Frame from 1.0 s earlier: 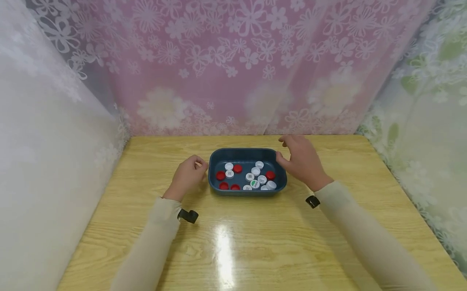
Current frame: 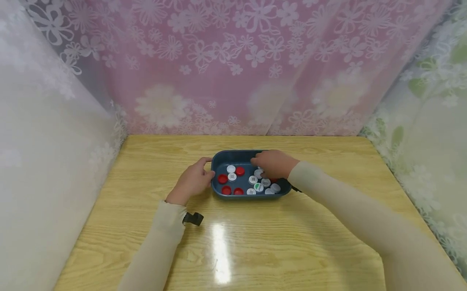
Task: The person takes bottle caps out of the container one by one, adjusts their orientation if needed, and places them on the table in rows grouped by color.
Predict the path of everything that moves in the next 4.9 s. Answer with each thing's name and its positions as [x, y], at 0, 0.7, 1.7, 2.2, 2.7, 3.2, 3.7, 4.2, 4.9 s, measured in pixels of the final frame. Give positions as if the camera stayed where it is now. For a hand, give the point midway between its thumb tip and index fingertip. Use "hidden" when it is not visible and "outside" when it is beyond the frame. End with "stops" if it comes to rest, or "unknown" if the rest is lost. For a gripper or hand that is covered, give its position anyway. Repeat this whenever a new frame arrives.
white bottle cap with red and blue logo: [258, 173] [254, 173] [250, 169] [247, 163] [239, 190] [231, 218] [223, 220] [218, 221] [219, 221]
left hand: [219, 165] [219, 165] [219, 165] [219, 165] [219, 165] [218, 164] [220, 165] [224, 171] [226, 173]
right hand: [261, 172] [257, 174] [254, 170] [248, 167] [252, 192] [236, 218] [228, 221] [225, 222] [257, 177]

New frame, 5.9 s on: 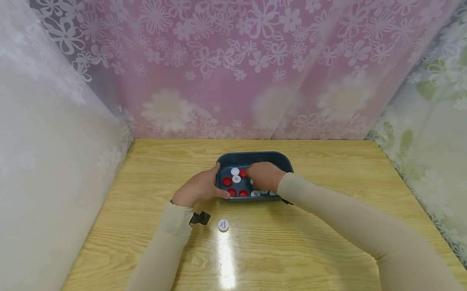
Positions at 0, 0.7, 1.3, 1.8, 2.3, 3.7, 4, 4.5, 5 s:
white bottle cap with QR code: [252, 181] [252, 175] [241, 216] [235, 222] stops
right hand: [256, 182] [255, 177] [243, 218] [240, 223] [241, 224] [261, 171] [259, 172] stops

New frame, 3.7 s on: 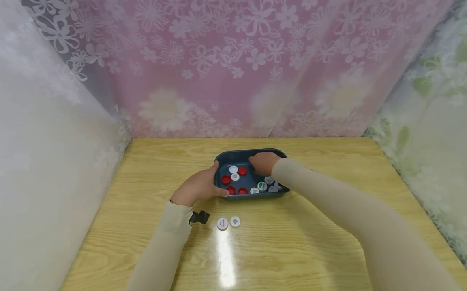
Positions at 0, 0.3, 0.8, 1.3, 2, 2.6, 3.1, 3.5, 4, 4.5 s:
white bottle cap with gray print: hidden hidden hidden hidden hidden [254, 167] [252, 218] [250, 223] [247, 221] [246, 220]
right hand: [259, 169] [257, 170] [256, 172] [256, 171] [257, 171] [256, 172] [253, 218] [254, 227] [251, 226] [252, 223]

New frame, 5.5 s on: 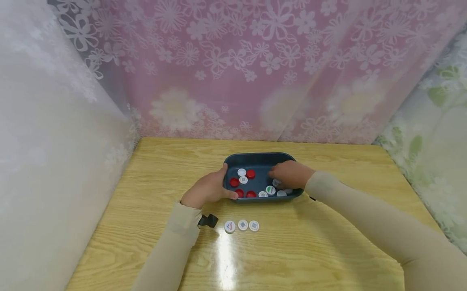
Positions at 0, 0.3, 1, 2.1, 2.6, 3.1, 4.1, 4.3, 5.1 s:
white bottle cap with gray print: [277, 183] [276, 183] hidden [264, 174] [276, 231] [271, 229] [264, 227] stops
right hand: [279, 184] [279, 184] [278, 184] [264, 178] [278, 232] [274, 231] [278, 218] [290, 196] [271, 191]

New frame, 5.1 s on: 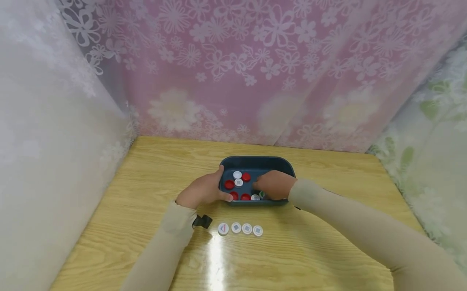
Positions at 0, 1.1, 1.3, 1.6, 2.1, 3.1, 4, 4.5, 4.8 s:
white bottle cap with green logo: [263, 194] hidden hidden hidden [267, 182] [271, 228] stops
right hand: [266, 194] [269, 188] [269, 188] [268, 188] [269, 185] [272, 231] [272, 221] [289, 193] [286, 189]

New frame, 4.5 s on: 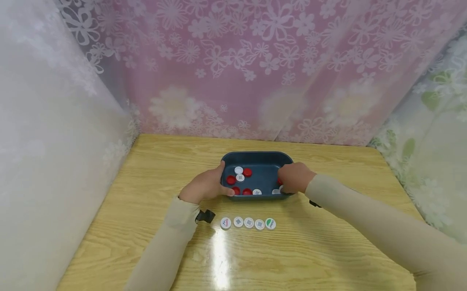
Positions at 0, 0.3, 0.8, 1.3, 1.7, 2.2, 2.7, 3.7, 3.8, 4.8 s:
plain white bottle cap: [282, 189] [279, 187] [273, 183] [263, 173] [237, 231] [226, 243] [224, 235] stops
right hand: [290, 187] [287, 184] [278, 184] [265, 177] [241, 229] [233, 244] [231, 240] [273, 186] [271, 187] [270, 190]

